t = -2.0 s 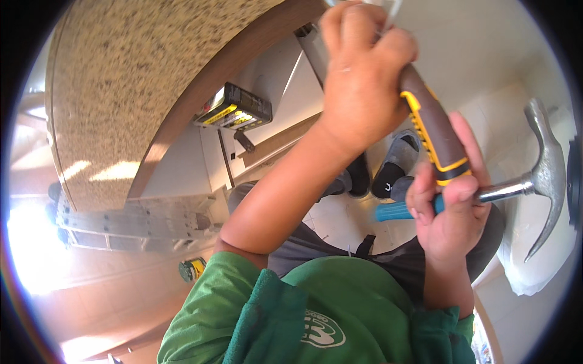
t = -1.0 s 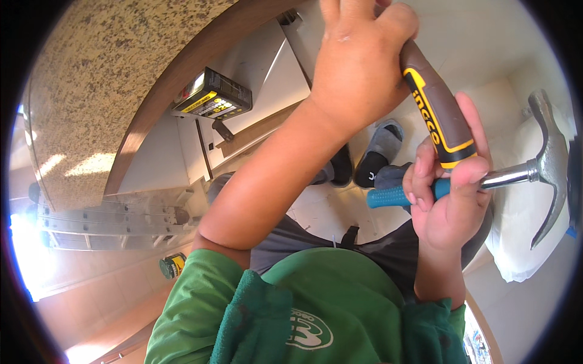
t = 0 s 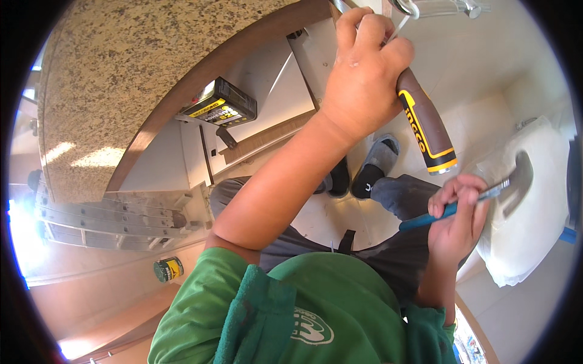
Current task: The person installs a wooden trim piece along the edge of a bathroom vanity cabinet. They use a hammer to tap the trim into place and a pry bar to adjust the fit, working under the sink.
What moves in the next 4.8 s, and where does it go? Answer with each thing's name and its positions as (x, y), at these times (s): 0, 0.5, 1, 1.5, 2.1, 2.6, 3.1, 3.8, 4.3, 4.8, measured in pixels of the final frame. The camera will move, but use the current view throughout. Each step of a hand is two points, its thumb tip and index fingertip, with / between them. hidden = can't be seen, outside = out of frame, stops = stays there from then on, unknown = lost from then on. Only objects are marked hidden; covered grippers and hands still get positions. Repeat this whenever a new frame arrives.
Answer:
chisel with brown and yellow handle: (407, 89) (404, 86) (398, 83) (398, 80) (398, 83) (401, 85) stops
claw hammer with blue handle: (490, 193) (466, 232) (418, 186) (415, 183) (427, 192) (436, 187) (435, 186) (436, 186) (436, 185) (433, 190)
left hand: (398, 76)/(407, 58) (394, 73)/(408, 58) (390, 67)/(401, 55) (392, 68)/(403, 57) stops
right hand: (473, 191)/(463, 168) (441, 226)/(434, 214) (392, 196)/(396, 191) (391, 188)/(394, 184) (404, 191)/(403, 187) (409, 189)/(406, 188) (408, 189)/(405, 186) (409, 189)/(407, 188) (410, 191)/(408, 190) (407, 193)/(404, 192)

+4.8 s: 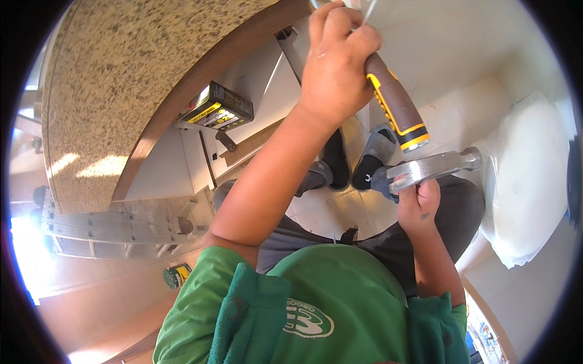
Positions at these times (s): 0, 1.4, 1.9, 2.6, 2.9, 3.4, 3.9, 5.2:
chisel with brown and yellow handle: (378, 73) (359, 76) (384, 66) (380, 69) (380, 67) stops
claw hammer with blue handle: (426, 170) (446, 186) (445, 194) (429, 225) (426, 203) (424, 202) (411, 164) (412, 189)
right hand: (400, 176)/(398, 175) (415, 184)/(417, 184) (409, 198)/(411, 193) (383, 182)/(389, 199) (382, 174)/(384, 188) (386, 176)/(387, 190) (380, 159)/(387, 181) (379, 159)/(387, 182)

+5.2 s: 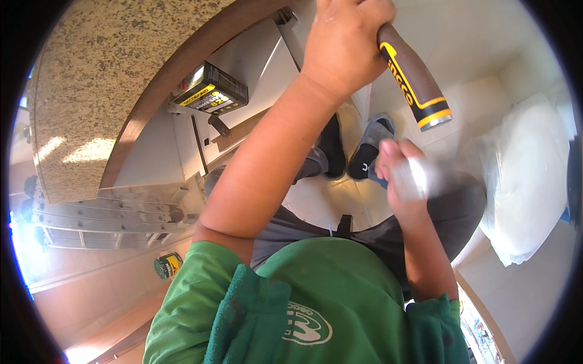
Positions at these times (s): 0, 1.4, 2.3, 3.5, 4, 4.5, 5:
chisel with brown and yellow handle: (392, 44) (365, 39) (340, 57) (356, 76) (374, 68) (393, 63) (398, 57)
claw hammer with blue handle: (419, 177) (392, 161) (371, 176) (438, 162) (445, 165) (450, 161) (446, 159)
left hand: (381, 28)/(388, 15) (374, 25)/(379, 16) (344, 40)/(358, 36) (364, 54)/(374, 48) (375, 45)/(382, 34) (384, 43)/(389, 36) (386, 35)/(390, 28)
right hand: (386, 144)/(392, 169) (367, 163)/(375, 165) (356, 186)/(360, 176) (402, 163)/(401, 170) (407, 154)/(407, 174) (412, 151)/(409, 170) (412, 150)/(405, 165)

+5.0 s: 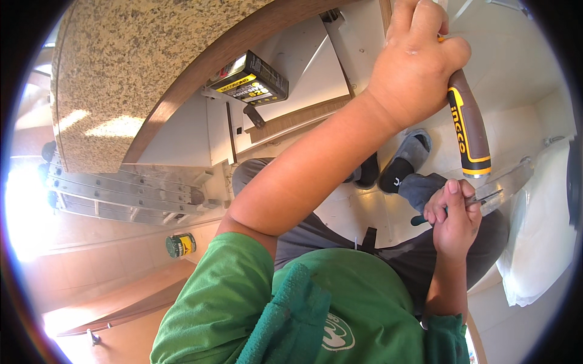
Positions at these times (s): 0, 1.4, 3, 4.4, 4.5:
chisel with brown and yellow handle: (457, 85) (466, 77) (461, 62) (453, 76) (454, 75)
claw hammer with blue handle: (483, 196) (492, 221) (480, 196) (483, 211) (483, 211)
left hand: (448, 58)/(455, 52) (454, 54)/(457, 41) (451, 57)/(459, 48) (440, 68)/(453, 58) (441, 67)/(455, 59)
right hand: (452, 181)/(443, 195) (460, 194)/(450, 211) (443, 183)/(442, 206) (443, 189)/(444, 212) (443, 188)/(443, 211)

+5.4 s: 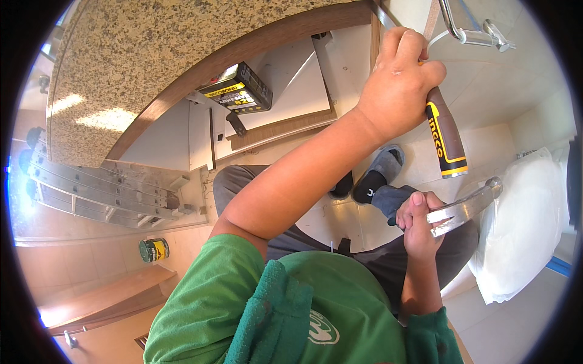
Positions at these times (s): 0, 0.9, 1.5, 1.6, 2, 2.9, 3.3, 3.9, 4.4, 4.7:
claw hammer with blue handle: (451, 213) (450, 219) (432, 190) (432, 190) (443, 199) (443, 198) (448, 223) stops
left hand: (421, 87)/(434, 82) (420, 87)/(433, 80) (419, 91)/(431, 81) (416, 92)/(430, 84) (419, 99)/(431, 91) (420, 94)/(431, 87) stops
right hand: (413, 194)/(415, 215) (409, 196)/(406, 214) (400, 176)/(395, 196) (404, 178)/(398, 199) (408, 186)/(407, 194) (409, 186)/(406, 194) (416, 193)/(408, 207) (415, 194)/(408, 211) (419, 191)/(410, 208) (419, 192)/(410, 210)

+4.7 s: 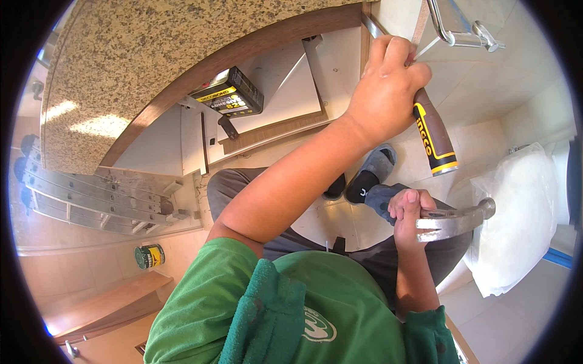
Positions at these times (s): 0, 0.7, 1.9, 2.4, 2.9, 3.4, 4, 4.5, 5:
claw hammer with blue handle: (444, 220) (427, 195) (419, 188) (421, 193) (418, 183) (434, 227) (427, 175) (435, 219) (431, 185)
right hand: (412, 191)/(403, 208) (396, 183)/(395, 194) (397, 173)/(395, 192) (401, 172)/(393, 186) (394, 164)/(388, 177) (413, 177)/(401, 188) (396, 167)/(390, 185) (407, 179)/(400, 188) (402, 171)/(399, 183)

